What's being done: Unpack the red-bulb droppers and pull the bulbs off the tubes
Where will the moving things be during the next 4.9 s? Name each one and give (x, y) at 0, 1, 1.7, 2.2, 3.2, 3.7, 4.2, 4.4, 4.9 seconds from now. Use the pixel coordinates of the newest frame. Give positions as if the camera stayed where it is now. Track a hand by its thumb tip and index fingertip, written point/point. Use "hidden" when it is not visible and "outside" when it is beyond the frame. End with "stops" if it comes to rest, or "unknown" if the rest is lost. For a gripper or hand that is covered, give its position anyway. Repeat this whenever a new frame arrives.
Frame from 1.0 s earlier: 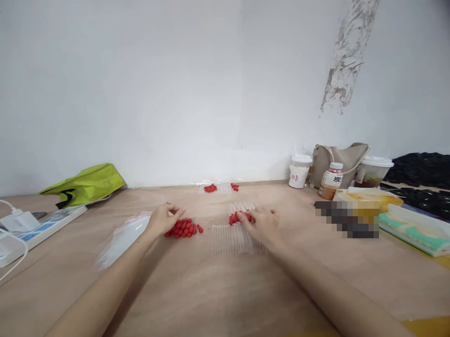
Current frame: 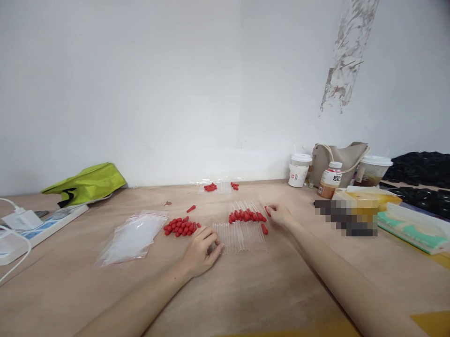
red rubber bulb: (268, 211) (243, 228) (236, 246) (274, 217) (266, 225) (267, 226) (267, 226) (267, 226) hidden
clear dropper tube: (260, 202) (226, 221) (224, 248) (207, 223) (210, 236) (210, 236) hidden hidden hidden
red rubber bulb: hidden hidden hidden hidden hidden hidden (269, 211) (270, 211) (245, 229)
clear dropper tube: hidden hidden hidden hidden hidden hidden (262, 204) (263, 203) (226, 221)
left hand: (221, 243)/(218, 247) (219, 239)/(218, 217) (216, 244)/(218, 246) (199, 236)/(210, 220) (208, 243)/(211, 233) (215, 254)/(211, 225) (204, 231)/(207, 223) (208, 235)/(211, 227) (213, 238)/(213, 218)
right hand: (265, 208)/(265, 214) (245, 231)/(240, 226) (248, 244)/(244, 247) (275, 220)/(276, 219) (270, 221)/(273, 220) (263, 218)/(267, 221) (272, 213)/(272, 216) (272, 214)/(272, 216) (254, 233)/(251, 230)

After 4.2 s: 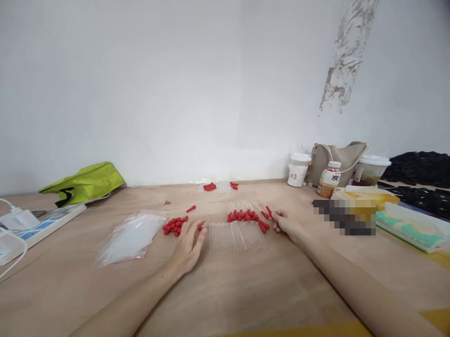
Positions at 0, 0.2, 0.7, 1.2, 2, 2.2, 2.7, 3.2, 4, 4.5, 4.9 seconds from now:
red rubber bulb: (269, 211) (269, 210) (244, 228) (239, 237) (238, 246) (246, 239) (273, 214) (269, 224) (267, 226) hidden hidden
clear dropper tube: (262, 203) (262, 202) (226, 220) (225, 239) (225, 245) (217, 241) (205, 224) (208, 236) (207, 237) hidden hidden
red rubber bulb: (265, 214) (265, 214) (265, 214) (265, 214) (265, 214) (265, 214) (265, 214) (265, 214) (266, 215) (251, 221) (235, 242)
clear dropper tube: hidden hidden hidden (257, 207) (257, 207) (257, 207) (257, 207) (257, 207) (257, 208) (237, 216) (223, 243)
left hand: (204, 230)/(207, 222) (207, 234)/(211, 226) (212, 237)/(213, 218) (221, 241)/(224, 239) (221, 245)/(225, 247) (212, 241)/(215, 242) (199, 232)/(206, 230) (209, 237)/(211, 239) (204, 231)/(209, 228) (209, 236)/(209, 218) (223, 245)/(228, 239)
right hand: (271, 213)/(271, 216) (271, 213)/(272, 215) (253, 232)/(250, 230) (241, 241)/(239, 232) (245, 245)/(239, 248) (250, 240)/(245, 243) (274, 216)/(276, 215) (270, 222)/(277, 224) (262, 214)/(269, 222) (253, 223)/(249, 218) (240, 241)/(235, 240)

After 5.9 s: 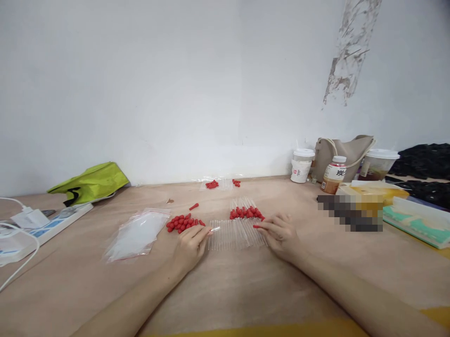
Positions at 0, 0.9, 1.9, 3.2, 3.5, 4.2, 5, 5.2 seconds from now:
red rubber bulb: (257, 226) (271, 214) hidden hidden hidden hidden hidden hidden
red rubber bulb: hidden hidden (262, 215) (239, 238) (239, 243) (281, 201) (270, 212) hidden
clear dropper tube: hidden hidden (255, 205) (226, 239) (228, 243) (203, 213) (205, 224) (205, 228)
left hand: (210, 233)/(214, 230) (206, 230)/(211, 233) (207, 230)/(210, 222) (227, 240)/(231, 240) (228, 242)/(231, 243) (198, 223)/(207, 215) (200, 230)/(208, 224) (200, 228)/(206, 221)
right hand: (260, 229)/(254, 228) (272, 213)/(274, 215) (259, 208)/(266, 211) (241, 243)/(240, 235) (240, 244)/(239, 241) (280, 206)/(277, 201) (273, 210)/(275, 213) unknown

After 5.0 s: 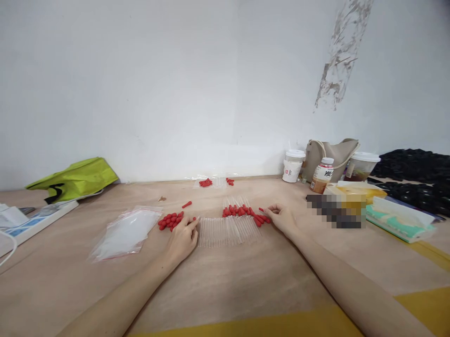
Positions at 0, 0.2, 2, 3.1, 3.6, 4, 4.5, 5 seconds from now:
red rubber bulb: hidden hidden (250, 208) (234, 240) (233, 244) (245, 233) (269, 202) (259, 209)
clear dropper tube: hidden hidden (244, 201) (221, 241) (221, 244) (211, 232) (201, 217) (201, 229)
left hand: (193, 229)/(200, 222) (192, 226)/(199, 219) (197, 227)/(200, 227) (218, 242)/(221, 241) (216, 244)/(218, 245) (204, 235)/(209, 234) (196, 224)/(201, 223) (205, 234)/(210, 234)

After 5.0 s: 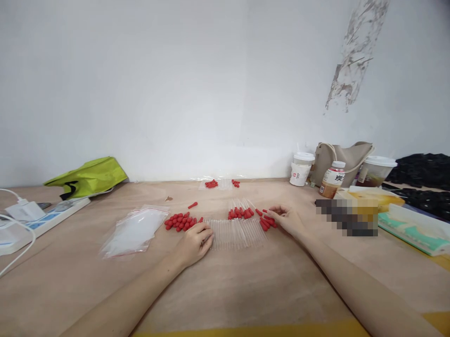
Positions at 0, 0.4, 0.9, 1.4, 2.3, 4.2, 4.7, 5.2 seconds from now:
red rubber bulb: (259, 213) (259, 213) (259, 213) (254, 221) (241, 243) (269, 211) hidden hidden
clear dropper tube: (252, 204) (252, 204) (252, 204) (246, 214) (229, 243) (204, 228) hidden hidden
left hand: (211, 235)/(216, 235) (214, 241)/(216, 236) (205, 227)/(208, 221) (202, 224)/(206, 219) (226, 244)/(228, 245) (204, 228)/(207, 232) (202, 226)/(205, 228) (203, 226)/(205, 227)

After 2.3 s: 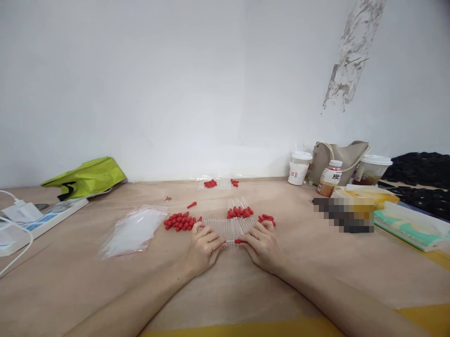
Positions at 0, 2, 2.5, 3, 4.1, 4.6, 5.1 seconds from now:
red rubber bulb: (239, 242) (267, 210) hidden hidden hidden hidden hidden
clear dropper tube: (228, 242) (203, 227) hidden hidden hidden hidden hidden
red rubber bulb: hidden hidden hidden hidden (249, 211) (241, 235) (239, 243)
clear dropper tube: hidden hidden hidden hidden (237, 206) (227, 236) (227, 243)
left hand: (224, 243)/(227, 244) (203, 227)/(206, 231) (201, 225)/(204, 227) (201, 226)/(204, 227) (203, 225)/(206, 219) (223, 237)/(226, 237) (222, 243)/(225, 243)
right hand: (241, 241)/(239, 241) (269, 208)/(269, 210) (272, 205)/(268, 209) (271, 204)/(267, 206) (248, 212)/(249, 215) (239, 238)/(239, 233) (239, 243)/(240, 242)

